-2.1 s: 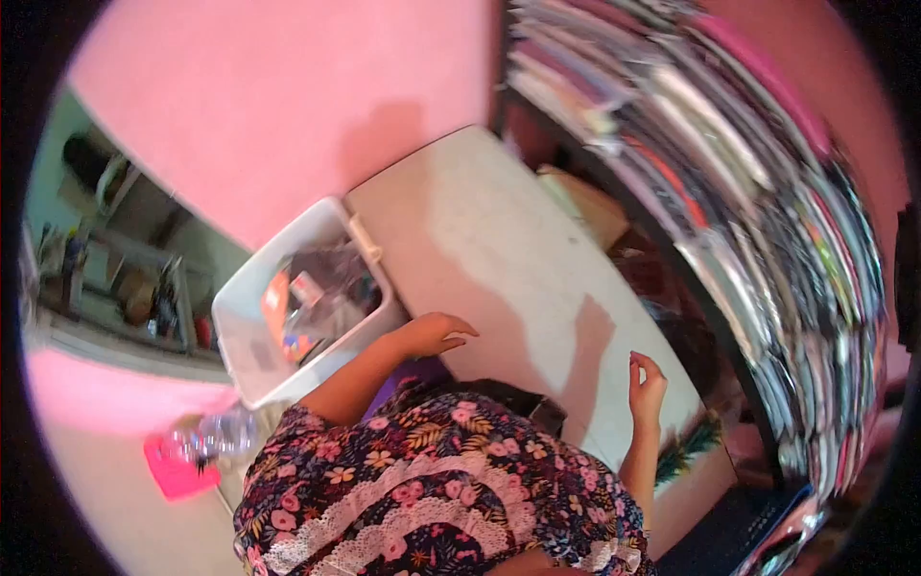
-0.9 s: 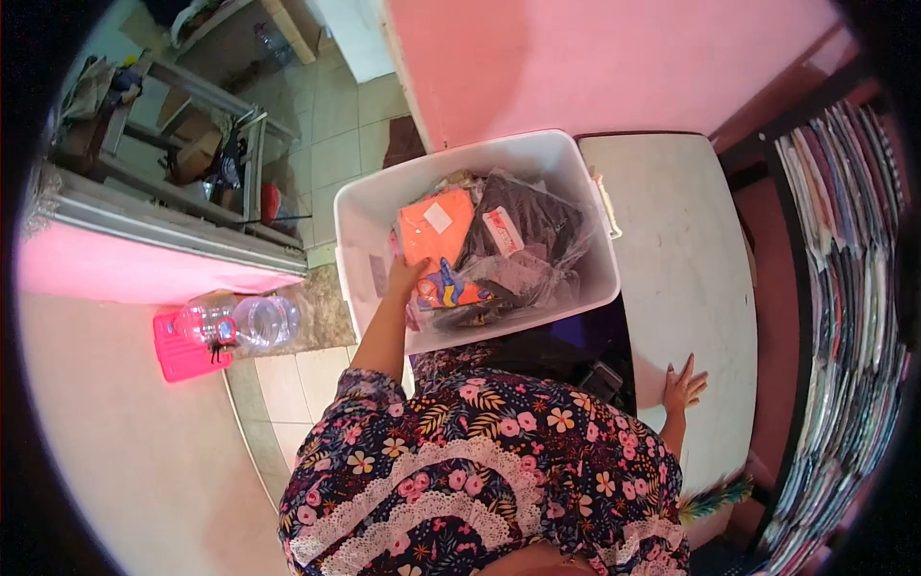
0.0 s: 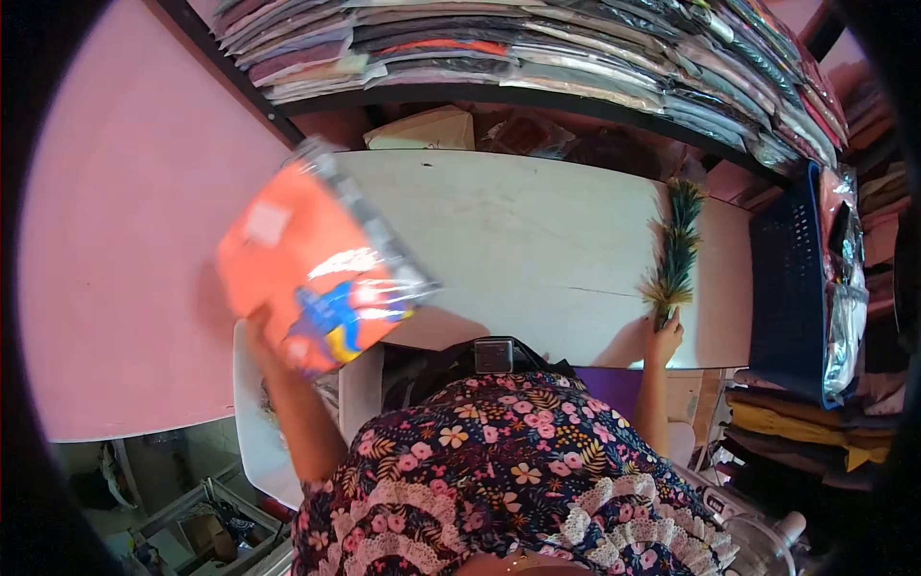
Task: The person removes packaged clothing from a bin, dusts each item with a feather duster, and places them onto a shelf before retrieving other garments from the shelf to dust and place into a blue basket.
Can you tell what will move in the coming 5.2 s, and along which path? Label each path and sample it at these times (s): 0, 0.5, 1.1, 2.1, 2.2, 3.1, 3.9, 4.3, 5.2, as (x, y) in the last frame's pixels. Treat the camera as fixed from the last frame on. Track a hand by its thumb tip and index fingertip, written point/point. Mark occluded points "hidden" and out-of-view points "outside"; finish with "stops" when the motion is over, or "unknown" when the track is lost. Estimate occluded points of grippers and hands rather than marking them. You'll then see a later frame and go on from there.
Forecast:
packaged orange and checkered garment: (324, 262) (507, 223) (516, 220) (516, 220) (516, 220) (516, 220) (516, 220) (536, 220) (633, 189)
green and yellow feather duster: (673, 256) (660, 235) (493, 256) (528, 230) (500, 249) (536, 216) (583, 212) (640, 230) (656, 238)
left hand: (261, 308)/(287, 282) (469, 268)/(468, 263) (414, 251)/(410, 230) (420, 254)/(411, 231) unknown
right hand: (651, 321)/(679, 308) (646, 311)/(658, 295) (561, 323)/(559, 303) (568, 303)/(571, 286) (565, 313)/(563, 294) (576, 298)/(580, 281) (593, 297)/(597, 280) (634, 307)/(642, 294) (638, 319)/(647, 308)

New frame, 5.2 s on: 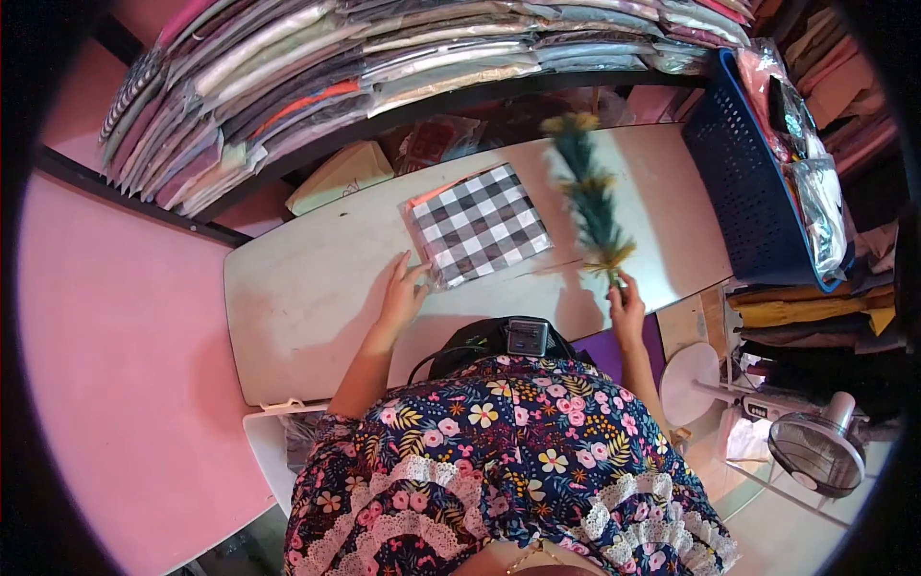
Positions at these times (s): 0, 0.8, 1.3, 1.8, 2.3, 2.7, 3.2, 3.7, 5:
packaged orange and checkered garment: (478, 225) (478, 225) (478, 225) (478, 225) (494, 214) (505, 218) stops
green and yellow feather duster: (593, 204) (470, 272) (487, 242) (513, 215) (571, 195) (552, 202) (554, 204) (560, 200) (581, 190)
left hand: (424, 290)/(430, 265) (449, 296)/(452, 286) (463, 294)/(464, 263) (462, 294)/(464, 262) (479, 308)/(482, 270) (453, 270)/(462, 248) (444, 278)/(447, 256) (469, 298)/(480, 269) (474, 294)/(485, 266)
right hand: (611, 289)/(617, 273) (549, 317)/(543, 297) (550, 303)/(547, 284) (563, 284)/(564, 264) (587, 272)/(593, 254) (582, 278)/(587, 259) (584, 290)/(589, 270) (588, 277)/(592, 258) (605, 267)/(613, 246)

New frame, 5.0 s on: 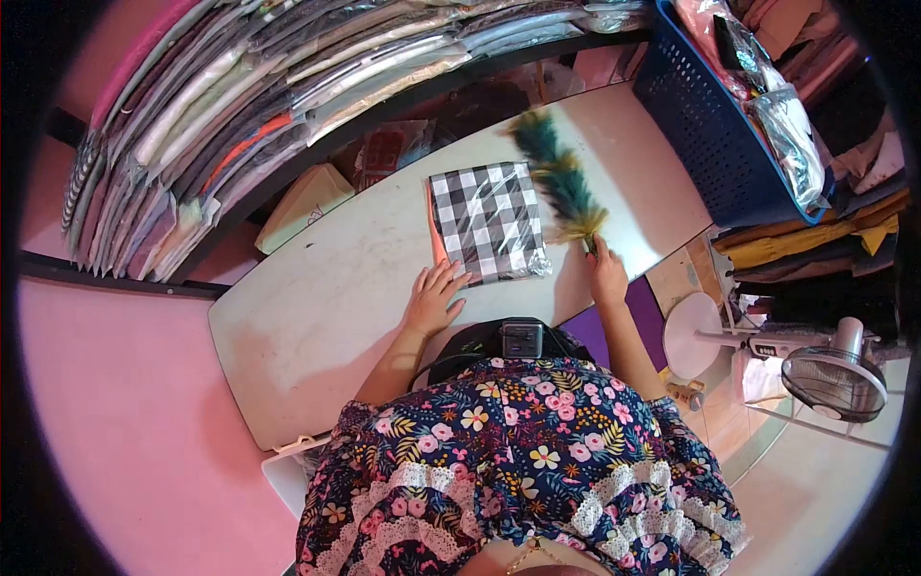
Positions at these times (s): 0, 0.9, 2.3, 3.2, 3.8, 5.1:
packaged orange and checkered garment: (486, 222) (496, 218) hidden outside outside hidden
green and yellow feather duster: (563, 181) (599, 172) stops
left hand: (461, 302)/(468, 274) (438, 238)/(443, 233) (480, 259)/(432, 246) unknown
right hand: (590, 259)/(596, 237) (555, 240)/(562, 218) unknown

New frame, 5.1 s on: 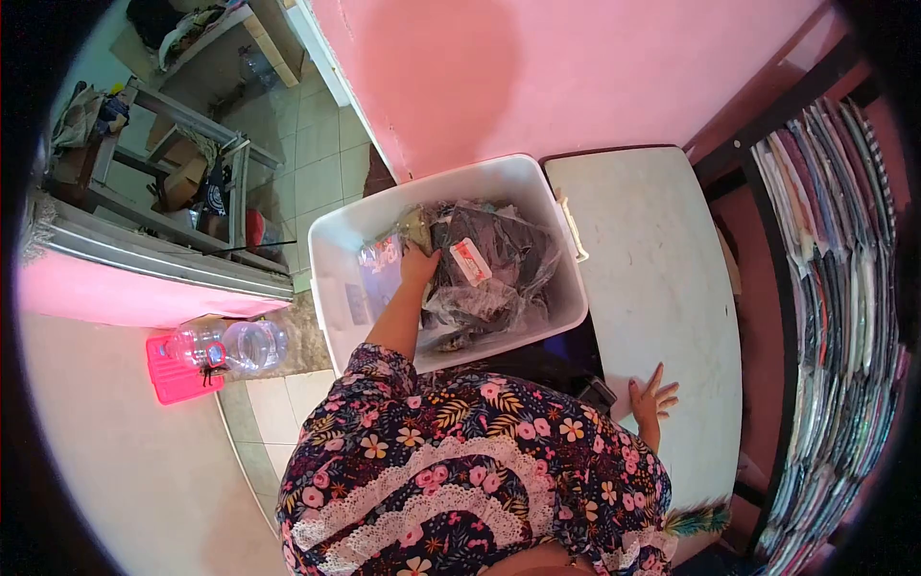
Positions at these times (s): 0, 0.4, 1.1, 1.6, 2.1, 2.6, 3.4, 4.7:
green and yellow feather duster: (691, 521) (691, 521) (691, 521) (727, 373) (674, 300) (595, 273) (643, 282) (539, 298)
packaged purple cartoon shirt: (380, 271) (388, 279) (475, 177) (680, 243) (619, 254) (651, 261) stops
left hand: (436, 250)/(408, 240) (400, 269)/(380, 253) (421, 173)/(435, 156) (604, 276)/(635, 269) (531, 286)/(551, 278) (512, 280)/(524, 280) (550, 285)/(563, 262) (537, 286)/(556, 258)

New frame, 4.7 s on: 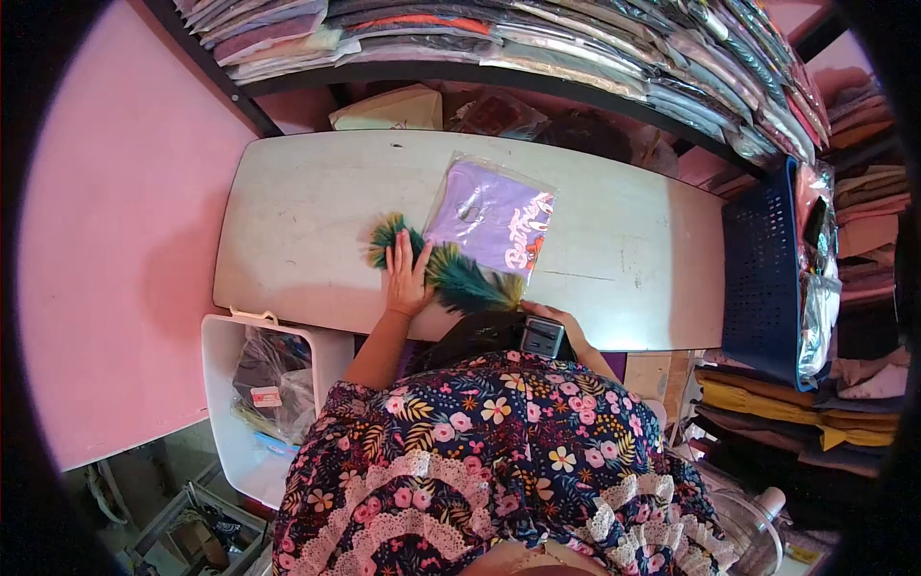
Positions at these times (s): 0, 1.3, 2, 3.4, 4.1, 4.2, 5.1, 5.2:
green and yellow feather duster: (453, 274) (478, 237) (599, 207) (500, 226) (472, 236) (503, 218) (590, 198) (590, 198)
packaged purple cartoon shirt: (491, 217) (491, 217) (515, 205) (513, 206) (513, 206) (513, 206) (536, 207) (546, 201)
left hand: (429, 275)/(429, 239) (428, 263)/(433, 241) (458, 197)/(453, 191) (447, 276)/(449, 245) (449, 268)/(452, 242) (451, 270)/(454, 244) (473, 191)/(473, 195) (476, 150)/(478, 155)
right hand: (531, 322)/(523, 304) (546, 300)/(543, 277) (610, 288)/(619, 276) (559, 294)/(559, 275) (548, 297)/(545, 279) (563, 288)/(564, 270) (613, 221)/(615, 212) (636, 196)/(636, 184)

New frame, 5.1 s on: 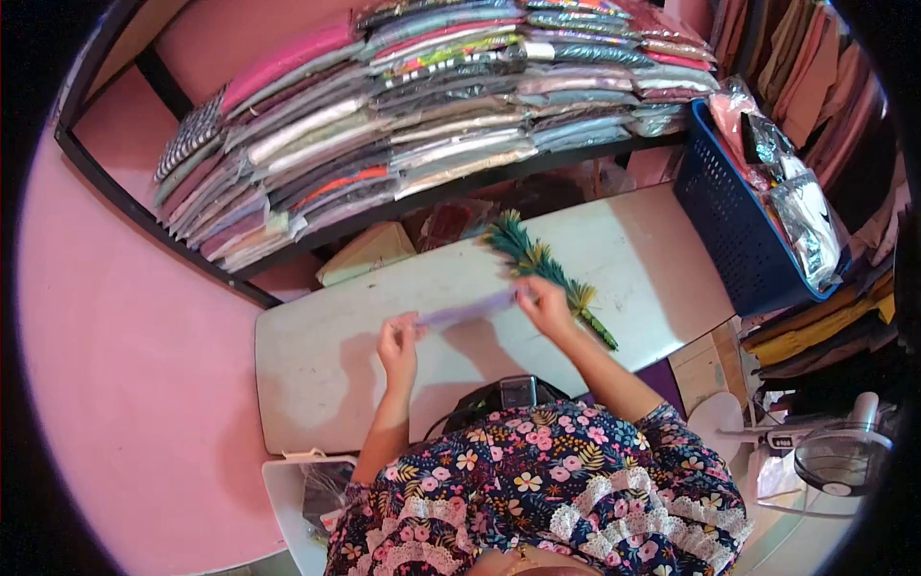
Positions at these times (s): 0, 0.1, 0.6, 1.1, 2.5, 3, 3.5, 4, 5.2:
green and yellow feather duster: (547, 272) (547, 272) (547, 272) (547, 272) (547, 272) (547, 272) (547, 272) (547, 272) (563, 289)
packaged purple cartoon shirt: (466, 310) (465, 304) (481, 318) (475, 321) outside outside outside outside hidden
packaged white Flypower shirt: (809, 228) (809, 228) (809, 228) (809, 228) (809, 228) (809, 228) (812, 212) (836, 189) (436, 334)
left hand: (407, 321)/(409, 323) (388, 299)/(392, 300) (444, 347)/(422, 332) (453, 347)/(429, 314) (577, 189)/(562, 152) (516, 319)/(497, 306) (518, 322)/(499, 309) (514, 333)/(495, 317) (389, 394)/(372, 379)
right hand: (517, 295)/(518, 287) (517, 271)/(515, 261) (532, 309)/(540, 303) (512, 322)/(512, 295) outside (762, 80)/(762, 76) (792, 203)/(800, 173) (848, 167)/(844, 157) (570, 333)/(575, 322)

